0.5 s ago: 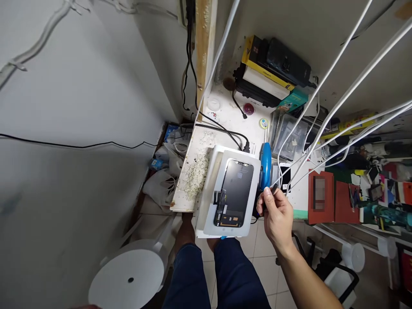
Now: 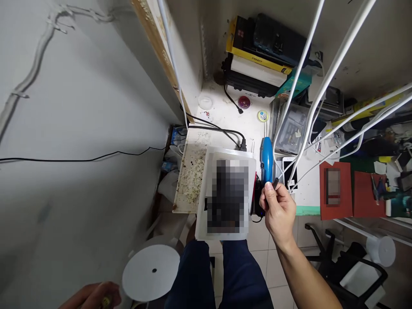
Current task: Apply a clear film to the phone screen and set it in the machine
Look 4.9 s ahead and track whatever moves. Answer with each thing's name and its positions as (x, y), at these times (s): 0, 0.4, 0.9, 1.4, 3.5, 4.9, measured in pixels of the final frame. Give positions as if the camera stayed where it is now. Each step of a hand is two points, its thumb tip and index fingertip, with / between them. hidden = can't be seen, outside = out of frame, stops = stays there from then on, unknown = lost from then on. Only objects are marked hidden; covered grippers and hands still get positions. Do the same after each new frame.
thin black stick tool: (275, 184) (284, 200) (185, 251) (168, 226) (105, 201) hidden
small yellow wire spool: hidden hidden (81, 305) (64, 264) outside hidden
right hand: (274, 182)/(275, 197) (278, 204)/(279, 218) (171, 239)/(164, 246) (164, 209)/(146, 228) (78, 193)/(82, 220) unknown

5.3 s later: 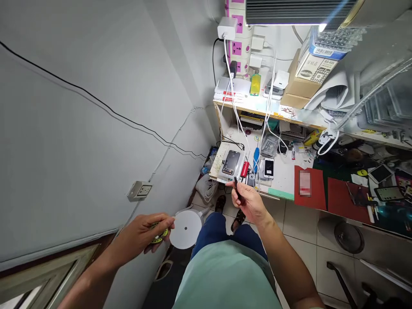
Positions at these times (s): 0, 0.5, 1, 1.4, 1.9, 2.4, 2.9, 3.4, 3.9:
thin black stick tool: (237, 189) (242, 194) (231, 208) (241, 185) (242, 211) (271, 176) (268, 183) (266, 193) (278, 184)
small yellow wire spool: (160, 235) (163, 197) (177, 198) (186, 198) (196, 199) hidden hidden hidden (235, 203)
left hand: (177, 217)/(171, 235) (180, 187)/(172, 199) (224, 155)/(220, 163) (216, 206)/(217, 216) (207, 189)/(201, 200) (224, 206)/(221, 213) (234, 204)/(235, 209) (245, 205)/(237, 210) (243, 203)/(243, 203)
right hand: (237, 183)/(227, 187) (243, 193)/(234, 202) (231, 209)/(234, 217) (240, 183)/(237, 191) (245, 210)/(248, 211) (262, 179)/(260, 190) (255, 190)/(258, 197) (256, 203)/(258, 209) (279, 180)/(274, 186)

